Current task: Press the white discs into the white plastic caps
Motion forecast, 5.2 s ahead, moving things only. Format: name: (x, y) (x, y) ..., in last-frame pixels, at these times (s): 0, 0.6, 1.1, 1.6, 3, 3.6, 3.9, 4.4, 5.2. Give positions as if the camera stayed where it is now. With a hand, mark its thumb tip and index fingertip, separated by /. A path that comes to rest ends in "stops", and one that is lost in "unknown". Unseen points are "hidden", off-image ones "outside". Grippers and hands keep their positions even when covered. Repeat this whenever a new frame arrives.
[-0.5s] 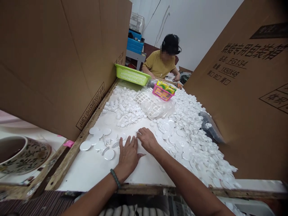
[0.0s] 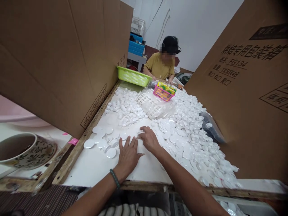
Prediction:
white round plastic cap with disc: (139, 138) (144, 147) (146, 159) (147, 161) (146, 166) (146, 163) (146, 160) (146, 161) hidden
left hand: (143, 152)/(139, 140) (142, 151)/(143, 146) (145, 153)/(143, 156) (146, 155)/(142, 158) (149, 164)/(143, 161) (147, 164)/(142, 161) (147, 163)/(141, 160) (145, 157)/(141, 158) (129, 154)/(135, 151)
right hand: (140, 136)/(139, 139) (145, 144)/(143, 148) (153, 161)/(145, 150) (151, 165)/(147, 156) (146, 172)/(144, 163) (145, 167)/(144, 159) (144, 166)/(144, 156) (144, 163)/(146, 164) (140, 126)/(136, 123)

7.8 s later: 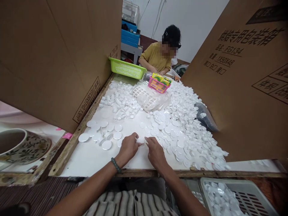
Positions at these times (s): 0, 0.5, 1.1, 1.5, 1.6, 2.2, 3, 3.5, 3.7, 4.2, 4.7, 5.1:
white round plastic cap with disc: (141, 140) (140, 142) (142, 143) (143, 147) (142, 145) (141, 147) (140, 147) (132, 146) hidden hidden hidden hidden
left hand: (141, 143)/(139, 139) (141, 143)/(137, 139) (142, 144)/(139, 141) (143, 144)/(140, 144) (143, 145)/(140, 144) (142, 145)/(138, 143) (141, 142)/(136, 143) (132, 142)/(130, 140) (131, 144)/(133, 143) (138, 142)/(140, 141) stops
right hand: (148, 146)/(143, 139) (141, 141)/(143, 143) (143, 147)/(142, 141) (141, 151)/(141, 144) (141, 152)/(140, 146) (139, 151)/(140, 146) (142, 147)/(140, 146) (143, 129)/(141, 125) (142, 127)/(138, 123) (147, 116)/(149, 118) (144, 131)/(143, 134) (145, 133)/(141, 135)

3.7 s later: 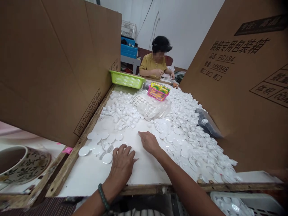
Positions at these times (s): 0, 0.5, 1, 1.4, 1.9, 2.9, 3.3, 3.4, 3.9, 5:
white round plastic cap with disc: hidden hidden (143, 149) (142, 149) (141, 147) (142, 154) (142, 155) (142, 154) (141, 152) (138, 147)
left hand: (133, 157)/(134, 155) (139, 154)/(141, 153) (142, 153)/(143, 152) (141, 154)/(143, 153) (142, 150)/(140, 146) (143, 151)/(138, 150) (142, 150)/(139, 151) (142, 150)/(139, 151) (139, 153)/(138, 154) (138, 144)/(137, 145)
right hand: (143, 137)/(138, 133) (148, 125)/(149, 127) (145, 142)/(144, 145) (146, 144)/(142, 146) (146, 146)/(142, 151) (142, 153)/(144, 156) (143, 156)/(143, 155) (143, 157)/(143, 155) (144, 155)/(140, 149) (139, 147)/(138, 145)

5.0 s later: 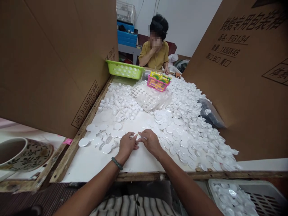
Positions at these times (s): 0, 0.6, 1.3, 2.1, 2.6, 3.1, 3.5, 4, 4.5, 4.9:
white round plastic cap with disc: hidden hidden hidden (135, 130) (135, 133) (134, 135) (133, 133) (140, 141) stops
left hand: (137, 135)/(136, 135) (135, 136)/(135, 137) (121, 144)/(127, 142) (134, 134)/(133, 126) (133, 137)/(134, 130) (133, 138)/(132, 128) (134, 138)/(133, 128) (139, 139)/(137, 139) (139, 139)/(133, 137) (138, 137)/(135, 139)
right hand: (138, 137)/(138, 136) (136, 142)/(135, 140) (135, 123)/(133, 123) (140, 130)/(137, 132) (139, 132)/(136, 135) (140, 136)/(137, 138) (139, 134)/(138, 138) (143, 139)/(139, 134) (139, 142)/(143, 142) (139, 144)/(141, 141)

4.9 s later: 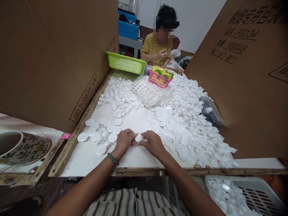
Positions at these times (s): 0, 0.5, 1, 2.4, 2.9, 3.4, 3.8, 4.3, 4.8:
white round plastic cap with disc: (139, 138) (138, 139) (138, 140) (128, 139) hidden hidden hidden hidden hidden
left hand: (138, 134)/(135, 136) (140, 136)/(135, 135) (140, 136)/(134, 136) (128, 134)/(125, 128) (140, 130)/(141, 125) (136, 124)/(137, 121) (140, 135)/(139, 123) (138, 133)/(137, 121) (136, 133)/(134, 126)
right hand: (139, 141)/(141, 138) (137, 143)/(138, 138) (135, 142)/(138, 140) (137, 109)/(133, 107) (144, 119)/(143, 118) (148, 127)/(144, 122) (148, 129)/(146, 123) (145, 130)/(139, 125) (142, 128)/(140, 126)

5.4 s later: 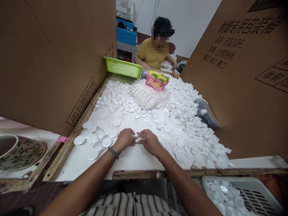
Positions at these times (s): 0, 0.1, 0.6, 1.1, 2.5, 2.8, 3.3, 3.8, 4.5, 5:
white round plastic cap with disc: (137, 138) (137, 140) (138, 139) (139, 141) (137, 142) (131, 142) hidden hidden hidden hidden
white round plastic cap with disc: hidden hidden hidden hidden hidden hidden hidden hidden (147, 120) (143, 137)
left hand: (139, 137)/(135, 135) (138, 138)/(134, 136) (139, 137)/(133, 138) (140, 139)/(135, 138) (138, 139)/(134, 140) (129, 139)/(129, 141) (120, 139)/(124, 138) (131, 143)/(134, 139) (140, 142)/(139, 137) (143, 141)/(143, 135)
right hand: (140, 141)/(137, 137) (138, 141)/(138, 140) (136, 140)/(141, 141) (137, 145)/(138, 139) (136, 143)/(140, 146) (151, 140)/(149, 138) (140, 134)/(141, 136) (112, 112)/(110, 110) (146, 122)/(146, 120) (147, 137)/(145, 141)

